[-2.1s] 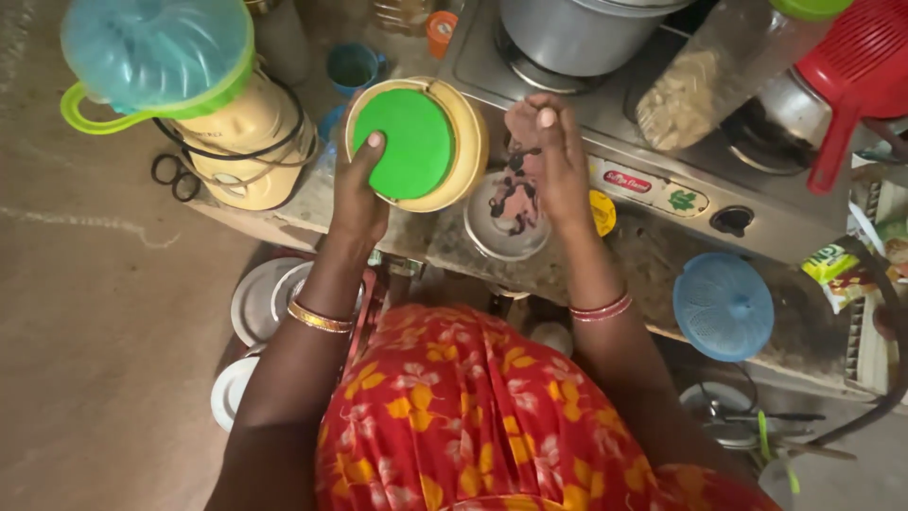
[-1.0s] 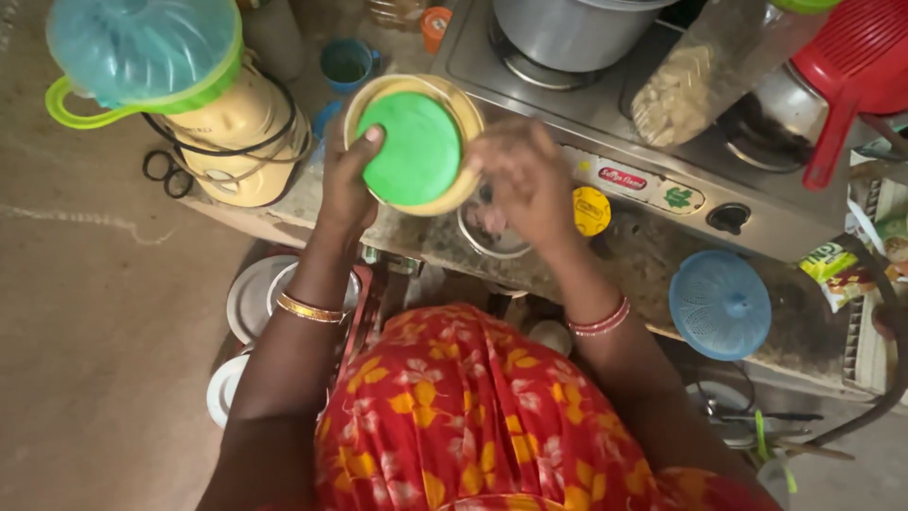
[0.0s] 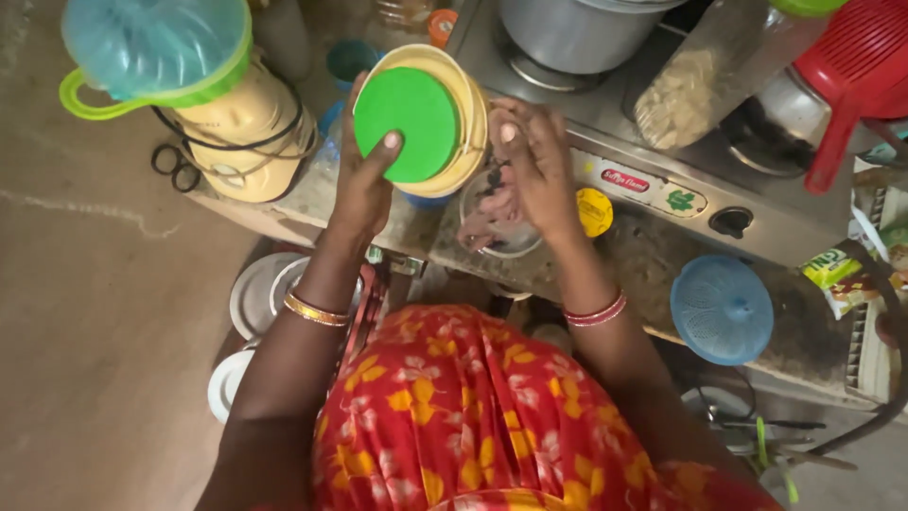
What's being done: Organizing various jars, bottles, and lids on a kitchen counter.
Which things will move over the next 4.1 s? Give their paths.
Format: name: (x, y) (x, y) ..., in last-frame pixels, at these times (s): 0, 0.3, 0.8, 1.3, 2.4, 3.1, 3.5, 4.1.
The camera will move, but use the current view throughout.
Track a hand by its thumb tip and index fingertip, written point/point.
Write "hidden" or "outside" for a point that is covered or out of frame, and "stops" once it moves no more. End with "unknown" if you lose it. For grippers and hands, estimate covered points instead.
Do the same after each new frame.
yellow jar with green lid: (420, 122) (444, 150) (419, 142) (398, 131) (372, 99) (435, 148) (435, 151) (428, 153)
pink patterned cloth: (494, 199) (519, 160) (492, 178) (475, 173) (479, 178) (534, 54) (457, 105) (441, 127)
left hand: (398, 137)/(368, 77) (421, 168)/(400, 93) (395, 139)/(383, 85) (361, 123)/(358, 78) (312, 90)/(336, 68) (407, 105)/(400, 78) (409, 138)/(416, 96) (453, 183)/(399, 77)
right hand: (509, 132)/(502, 107) (504, 107)/(508, 85) (489, 145)/(482, 123) (474, 158)/(458, 140) (481, 117)/(482, 99) (527, 82)/(552, 17) (463, 141)/(456, 84) (443, 146)/(424, 114)

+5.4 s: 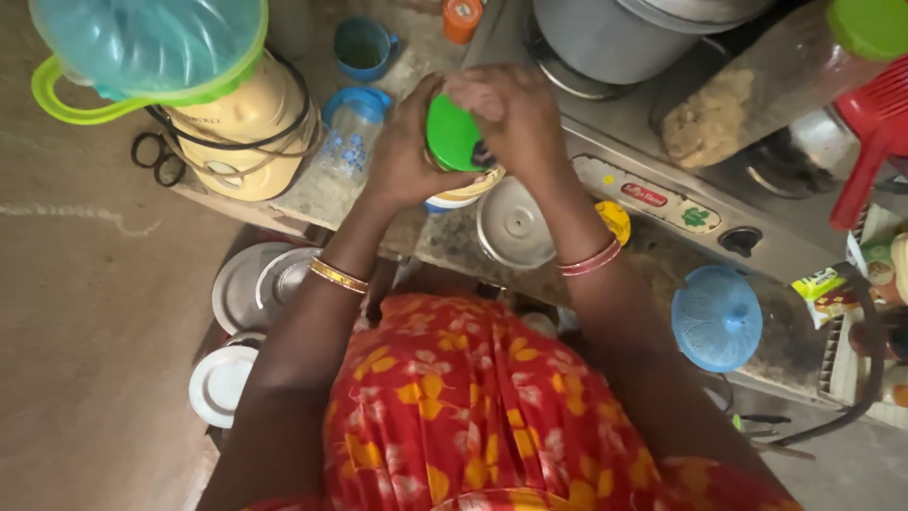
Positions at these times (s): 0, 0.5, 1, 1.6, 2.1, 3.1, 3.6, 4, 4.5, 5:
yellow jar with green lid: (460, 145) (479, 137) (456, 141) (430, 157) (444, 145) (451, 133) (416, 73) (392, 32) outside outside
pink patterned cloth: (480, 102) (566, 142) (508, 119) (488, 167) (506, 161) (508, 170) (519, 197) (515, 194) (495, 169) (392, 51)
left hand: (477, 176)/(432, 72) (503, 187)/(494, 78) (473, 161)/(473, 92) (458, 160)/(424, 91) (481, 170)/(442, 95) (465, 178)/(438, 81) unknown
right hand: (476, 116)/(467, 88) (549, 145)/(553, 117) (498, 132)/(502, 99) (485, 173)/(491, 134) (500, 162)/(501, 129) (497, 183)/(496, 151) (520, 183)/(521, 154) (510, 185)/(515, 156) (491, 158)/(495, 133) (370, 16)/outside

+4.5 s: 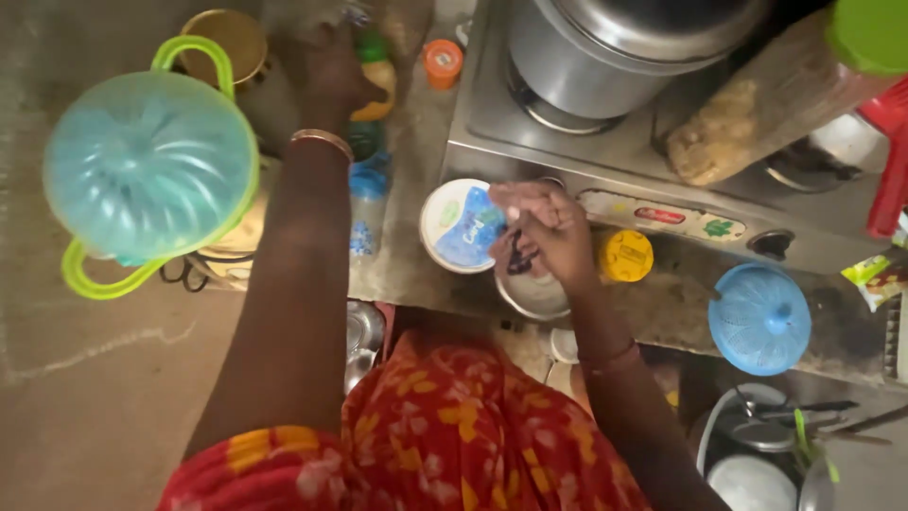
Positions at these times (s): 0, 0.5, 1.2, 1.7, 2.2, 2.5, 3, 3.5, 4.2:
yellow jar with green lid: (372, 80) (307, 19) (198, 24) stops
pink patterned cloth: (522, 227) (405, 137) (303, 36) (294, 87) (359, 101) (334, 84) (299, 14) outside (407, 20)
white and blue curd tub: (464, 226) (464, 226) (464, 226) (429, 223) (332, 35) outside outside stops
dark blue textured jar: hidden hidden hidden hidden outside outside outside outside (359, 65)
left hand: (385, 104)/(351, 31) (348, 56)/(296, 10) (314, 31)/(268, 14) (287, 92)/(256, 58) (353, 126)/(336, 93) (334, 89)/(321, 65) (283, 6)/outside outside (379, 99)/(320, 10)
right hand: (516, 218)/(515, 193) (380, 115)/(383, 56) (360, 10)/outside (419, 182)/(400, 170) unknown

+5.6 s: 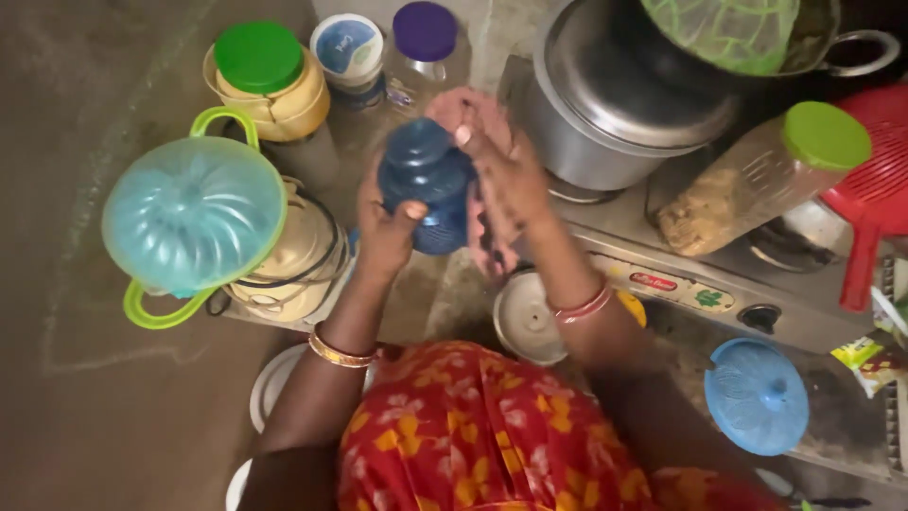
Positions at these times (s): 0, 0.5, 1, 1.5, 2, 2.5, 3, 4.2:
pink patterned cloth: (480, 163) (487, 183) (496, 169) (485, 235) (455, 207) (462, 106) (486, 178) outside
dark blue textured jar: (426, 185) (423, 201) (442, 201) (431, 221) (412, 198) (404, 192) (402, 170) outside
left hand: (421, 201)/(417, 141) (418, 230)/(412, 149) (450, 224)/(408, 147) (464, 267)/(439, 150) (450, 238)/(396, 117) (440, 240)/(387, 145) (397, 194)/(378, 132) (355, 7)/outside
right hand: (459, 132)/(450, 112) (480, 154)/(459, 122) (490, 135)/(484, 106) (479, 256)/(453, 236) (454, 246)/(438, 209) (467, 93)/(450, 77) (461, 212)/(467, 155) outside

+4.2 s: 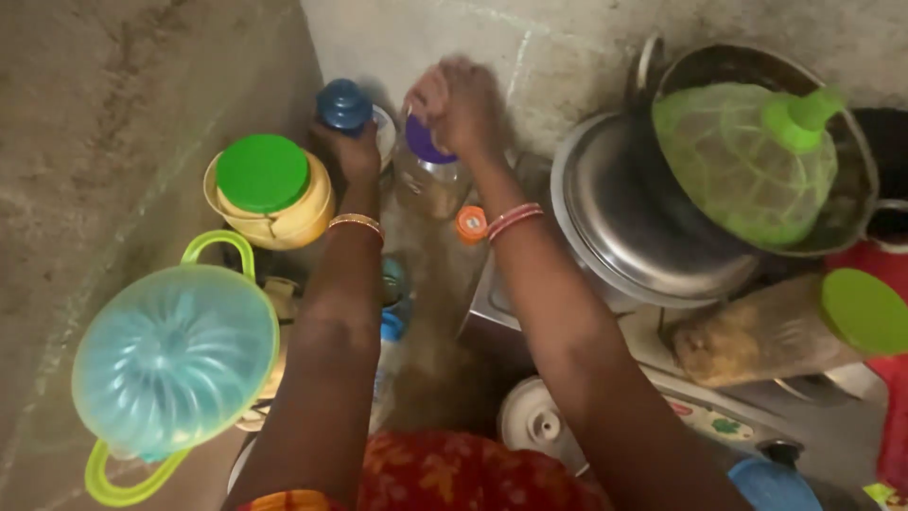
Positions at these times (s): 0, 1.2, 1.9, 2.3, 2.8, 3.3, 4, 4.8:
yellow jar with green lid: (270, 193) (270, 193) (270, 193) (270, 193) (270, 193) (272, 226) (345, 173) (334, 374)
pink patterned cloth: (433, 94) hidden (456, 431) (518, 432) (559, 403) (564, 400) (575, 412) (604, 396)
white and blue curd tub: (380, 136) (380, 136) (380, 136) (380, 136) (380, 136) (380, 136) (380, 136) (359, 130)
dark blue textured jar: (345, 109) hidden (420, 299) (428, 317) (465, 457) (448, 440) stops
clear jar with purple lid: (433, 163) hidden outside outside stops
left hand: (376, 122)/(317, 111) (393, 185)/(350, 167) (426, 337)/(368, 278) (430, 381)/(366, 308) (452, 501)/(423, 391) (330, 249)/(237, 216) (393, 165)/(340, 115) (391, 153)/(400, 125)

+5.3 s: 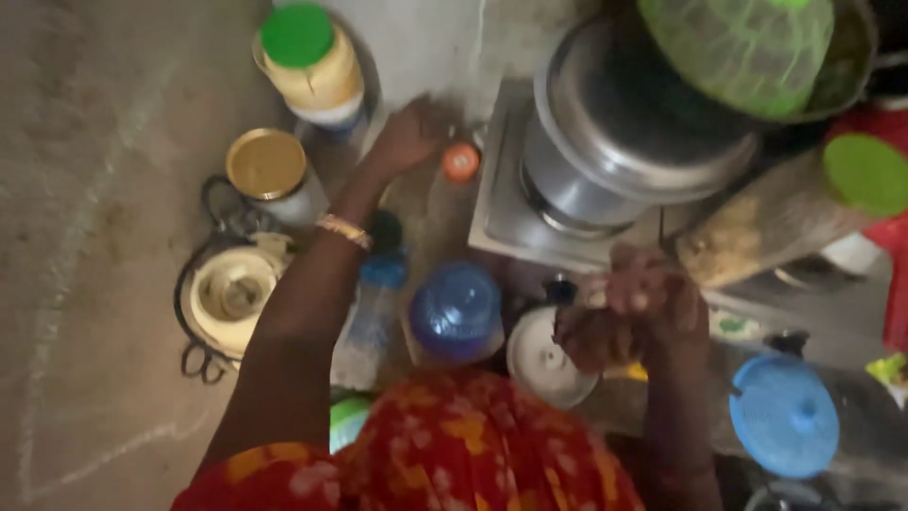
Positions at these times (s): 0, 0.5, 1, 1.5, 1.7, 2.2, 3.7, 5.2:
pink patterned cloth: (620, 305) (565, 325) (517, 348) (573, 322) (542, 327) (549, 294) (451, 341) (469, 330)
dark blue textured jar: (458, 304) (507, 396) (503, 398) (522, 437) (495, 430) (407, 214) (247, 129) (247, 129)
clear jar with purple lid: (451, 336) (451, 336) (451, 336) (451, 336) (451, 336) (451, 336) (437, 367) (445, 393)
left hand: (445, 147)/(436, 111) (530, 384)/(478, 286) (516, 349)/(472, 276) (529, 358)/(483, 270) (513, 345)/(466, 263) (429, 188)/(345, 138) (475, 368)/(422, 285) (478, 384)/(427, 300)
right hand: (630, 297)/(643, 280) (563, 358)/(554, 302) (523, 362)/(516, 337) (554, 302)/(545, 275) (533, 330)/(532, 295) (562, 249)/(546, 216) (483, 365)/(462, 333) (477, 333)/(456, 302)

